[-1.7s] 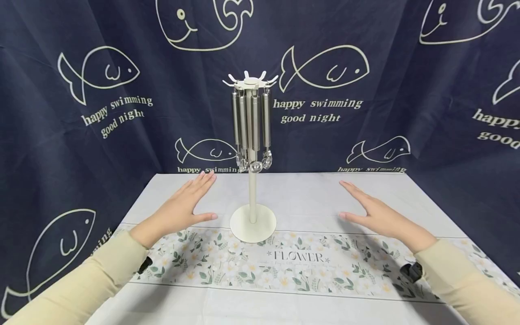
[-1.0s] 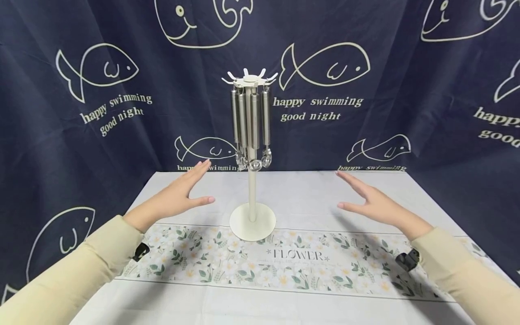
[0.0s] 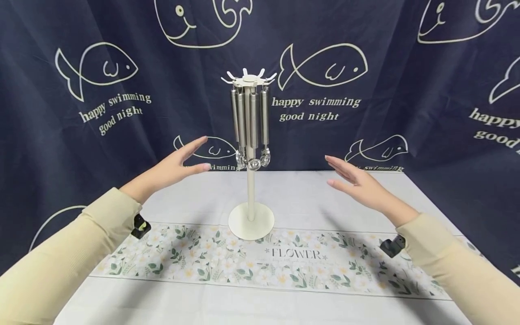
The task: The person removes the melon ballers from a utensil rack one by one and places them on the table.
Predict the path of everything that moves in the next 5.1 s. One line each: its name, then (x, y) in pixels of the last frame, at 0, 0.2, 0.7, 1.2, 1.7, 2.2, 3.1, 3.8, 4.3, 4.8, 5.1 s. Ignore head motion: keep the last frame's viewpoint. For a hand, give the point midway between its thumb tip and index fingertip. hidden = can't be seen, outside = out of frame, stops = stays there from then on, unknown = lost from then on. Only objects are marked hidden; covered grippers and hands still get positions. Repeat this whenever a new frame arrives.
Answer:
steel melon baller: hidden hidden hidden hidden hidden hidden hidden (269, 118) (274, 108) (283, 110) (285, 112)
left hand: (211, 152) (213, 142) (216, 116) (221, 96) (225, 79) (232, 68) (238, 72) unknown
right hand: (333, 169) (331, 167) (319, 155) (311, 153) (302, 143) (289, 135) (273, 120) (272, 118) (278, 111) (286, 112) (289, 115)

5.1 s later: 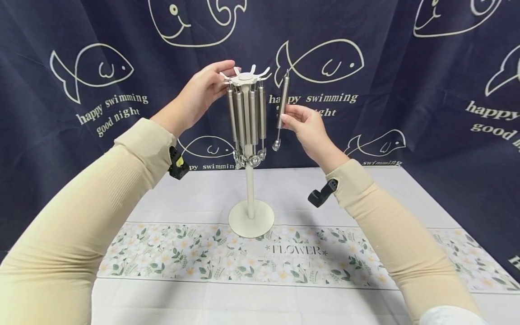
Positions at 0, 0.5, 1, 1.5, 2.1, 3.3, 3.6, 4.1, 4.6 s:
steel melon baller: (282, 110) (287, 119) (294, 128) (298, 139) (300, 146) (304, 164) (302, 171) (300, 179) (297, 189)
right hand: (286, 113) (290, 121) (297, 129) (302, 139) (305, 146) (309, 164) (307, 171) (305, 179) (303, 188)

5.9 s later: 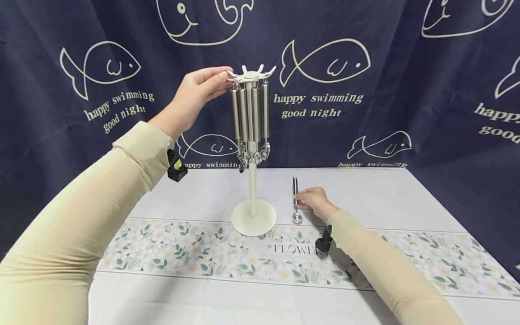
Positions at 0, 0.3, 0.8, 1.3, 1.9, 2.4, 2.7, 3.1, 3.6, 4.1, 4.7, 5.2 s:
right hand: (301, 197) (301, 199) (302, 200) (302, 200) (302, 201) (302, 201) (302, 200) (305, 191) (297, 161) (293, 149) (285, 124) (273, 116)

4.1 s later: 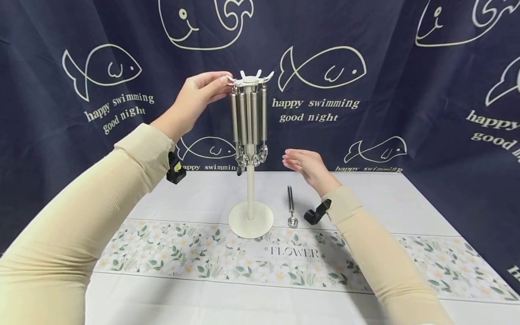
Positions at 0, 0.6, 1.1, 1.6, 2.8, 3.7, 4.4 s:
steel melon baller: hidden hidden hidden (267, 119) (283, 120) (292, 137) (297, 156)
right hand: (291, 152) (283, 128) (271, 120) (270, 118) (285, 123) (295, 142) (301, 158)

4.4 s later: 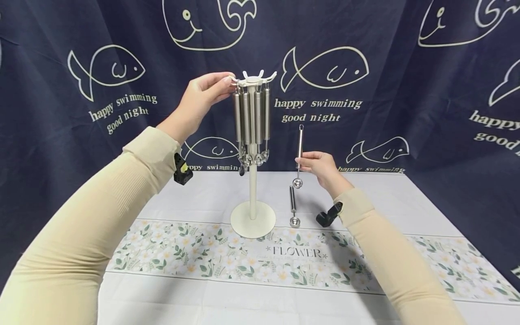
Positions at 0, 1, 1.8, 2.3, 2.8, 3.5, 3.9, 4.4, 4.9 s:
steel melon baller: (300, 156) (307, 177) (308, 187) (307, 193) (307, 198) (307, 201) (306, 202) stops
right hand: (304, 158) (310, 179) (313, 188) (311, 192) (311, 197) (311, 200) stops

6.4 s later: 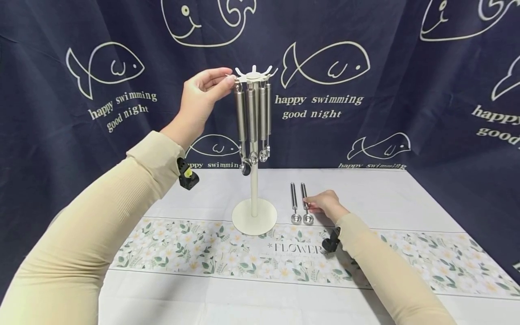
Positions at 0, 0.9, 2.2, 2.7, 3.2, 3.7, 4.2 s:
steel melon baller: hidden hidden hidden (268, 118) (268, 117) (273, 112) (281, 108)
right hand: (316, 201) (311, 179) (286, 142) (277, 122) (273, 115) (279, 110) (287, 107)

